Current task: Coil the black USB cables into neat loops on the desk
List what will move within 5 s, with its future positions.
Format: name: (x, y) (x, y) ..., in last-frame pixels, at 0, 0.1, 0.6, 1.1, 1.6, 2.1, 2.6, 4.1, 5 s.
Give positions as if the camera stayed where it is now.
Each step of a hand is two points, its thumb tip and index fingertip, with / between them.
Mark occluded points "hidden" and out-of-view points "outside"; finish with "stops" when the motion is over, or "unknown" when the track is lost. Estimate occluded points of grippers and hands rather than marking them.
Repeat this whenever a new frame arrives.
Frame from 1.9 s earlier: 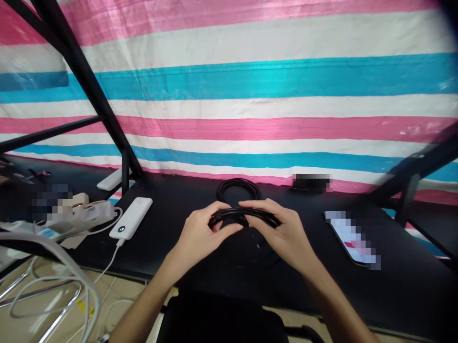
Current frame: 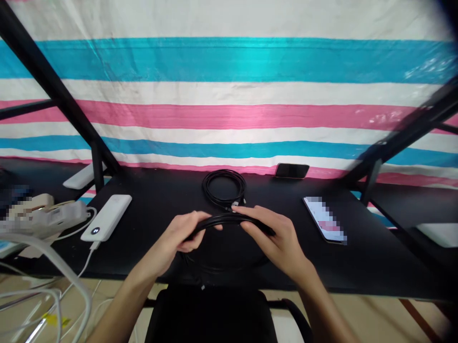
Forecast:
black USB cable: (228, 240) (229, 241) (227, 234) (224, 218) (227, 203) (225, 184) stops
left hand: (201, 212)/(214, 230) (199, 211)/(210, 243) (216, 215)/(218, 236) (199, 192)/(182, 213) (208, 186)/(204, 191) (211, 178)/(207, 176) (194, 191)/(193, 183) (190, 199)/(190, 191) (243, 206)/(245, 193)

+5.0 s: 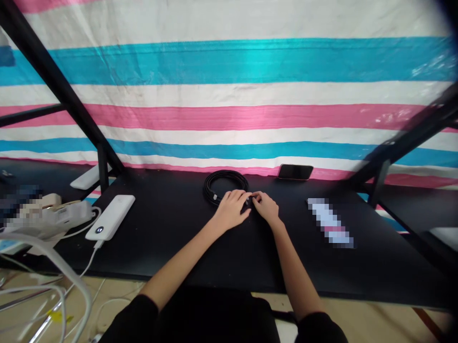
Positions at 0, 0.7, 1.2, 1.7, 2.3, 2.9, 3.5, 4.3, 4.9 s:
black USB cable: (226, 188) (170, 192) (161, 188) (161, 184) (158, 187) (118, 147) (225, 220) (230, 222) (232, 200)
coiled black USB cable bundle: (226, 190) (169, 195) (158, 192) stops
left hand: (244, 207)/(246, 194) (181, 207)/(179, 203) (179, 195)/(173, 195) (164, 178)/(165, 185) (168, 189)/(165, 191) (84, 157)/(96, 153) (199, 225)/(206, 226) (75, 214)/(94, 216) (208, 232)/(222, 234)
right hand: (254, 200)/(251, 197) (254, 199)/(251, 197) (253, 200)/(251, 197) (253, 201)/(250, 198) (252, 202)/(250, 199) (250, 201)/(249, 199) (233, 205)/(224, 201) outside (268, 203)/(255, 187)

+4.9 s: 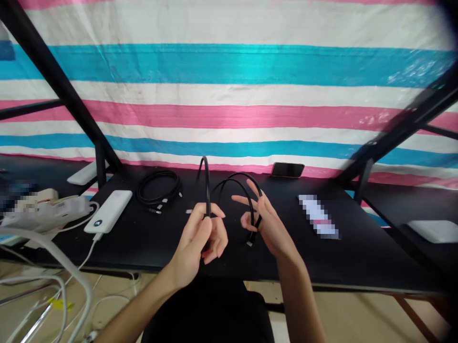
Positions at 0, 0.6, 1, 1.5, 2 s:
black USB cable: (228, 193) (245, 199) (240, 212) (227, 223) (243, 206)
left hand: (205, 216)/(217, 218) (236, 212)/(242, 219) (226, 213)/(218, 184) (216, 203)/(211, 216) (213, 203)/(203, 210)
right hand: (259, 193)/(249, 180) (245, 235)/(243, 198) (253, 212)/(246, 208) (233, 211)/(233, 195) unknown

